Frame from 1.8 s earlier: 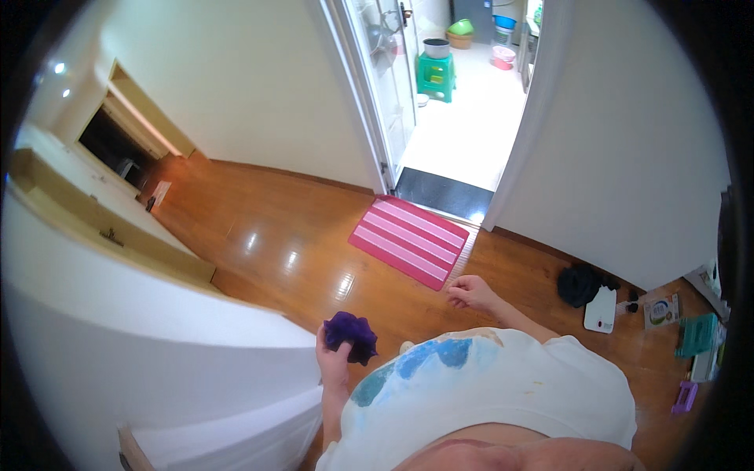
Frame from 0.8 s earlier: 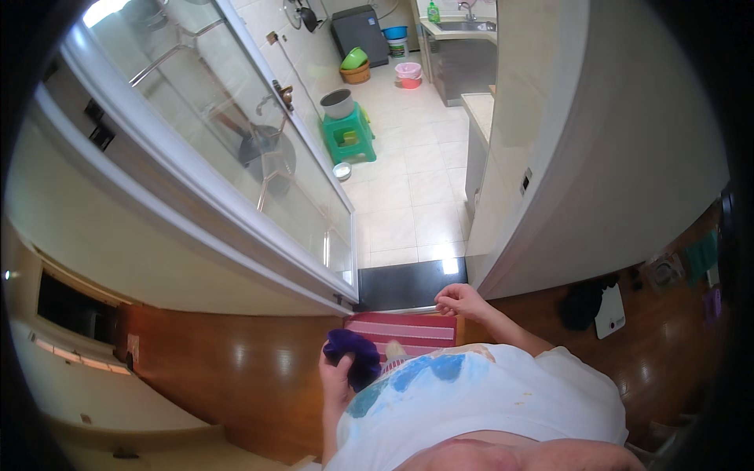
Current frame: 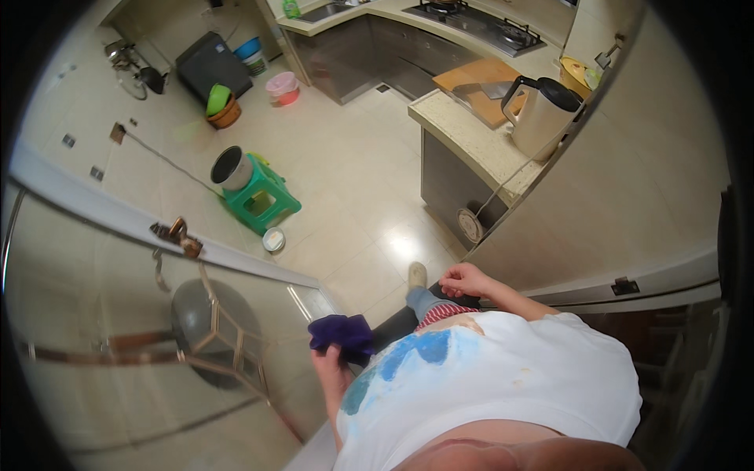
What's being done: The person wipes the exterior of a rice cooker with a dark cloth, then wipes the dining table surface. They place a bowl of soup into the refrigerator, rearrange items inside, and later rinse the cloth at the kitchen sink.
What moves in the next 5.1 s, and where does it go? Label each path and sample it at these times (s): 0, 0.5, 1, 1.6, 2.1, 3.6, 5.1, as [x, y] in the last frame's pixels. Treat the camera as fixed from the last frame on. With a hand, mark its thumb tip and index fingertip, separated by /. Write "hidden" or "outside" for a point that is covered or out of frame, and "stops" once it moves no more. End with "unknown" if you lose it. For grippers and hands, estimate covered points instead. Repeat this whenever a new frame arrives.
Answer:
purple cloth: [342, 336] [291, 220] [269, 136] [294, 79] [293, 58] [319, 12] [324, 20]
left hand: [335, 341]/[325, 326] [281, 225]/[276, 217] [256, 130]/[268, 129] [291, 75]/[295, 75] [288, 55]/[295, 56] [312, 10]/[318, 14] [320, 20]/[327, 17]
right hand: [439, 280]/[441, 284] [392, 163]/[393, 168] [397, 116]/[397, 120] [384, 86]/[383, 89] [383, 46]/[383, 49] [331, 5]/[330, 3] [323, 17]/[324, 17]

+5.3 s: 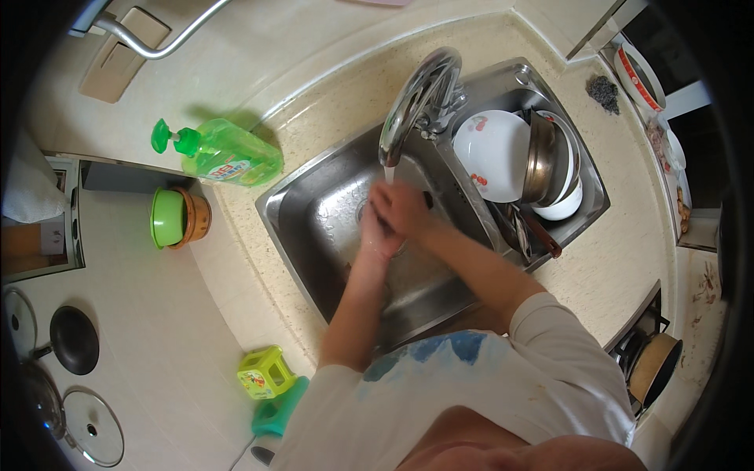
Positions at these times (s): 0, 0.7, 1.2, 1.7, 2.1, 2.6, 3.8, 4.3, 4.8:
purple cloth: [383, 214] [397, 215] [373, 204] [402, 215] [396, 203] [413, 210] [386, 227] [388, 220] [400, 211]
chrome gooseneck faucet: [423, 98] [423, 98] [423, 98] [448, 106] [437, 110] stops
left hand: [368, 194]/[390, 185] [372, 190]/[390, 186] [346, 183]/[352, 180] [406, 186]/[405, 180] [384, 167]/[390, 159] [390, 214]/[396, 206] [374, 207]/[383, 201] [389, 212]/[398, 200] [380, 198]/[387, 191]
right hand: [376, 197]/[377, 195] [377, 179]/[382, 176] [391, 211]/[384, 188] [430, 155]/[404, 159] [405, 206]/[407, 201] [396, 207]/[399, 188] [377, 236]/[379, 225] [367, 247]/[370, 236] [403, 188]/[397, 192]

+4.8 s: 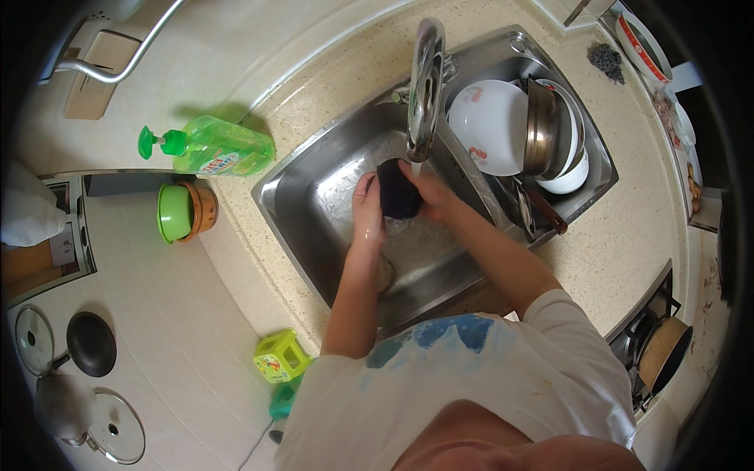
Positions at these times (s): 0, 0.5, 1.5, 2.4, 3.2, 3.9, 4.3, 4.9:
purple cloth: [398, 188] [399, 187] [416, 189] [415, 243] [408, 248] [397, 217] [382, 293] [384, 242]
left hand: [376, 176]/[383, 170] [384, 175]/[409, 164] [421, 176]/[407, 164] [402, 211]/[407, 211] [411, 219]/[408, 214] [379, 202]/[367, 193] [381, 282]/[403, 237] [389, 215]/[392, 212]
right hand: [399, 165]/[395, 169] [385, 166]/[389, 156] [417, 113]/[419, 126] [407, 211]/[387, 224] [394, 262]/[396, 257] [390, 231]/[393, 218] [377, 305]/[382, 303] [374, 270]/[384, 251]

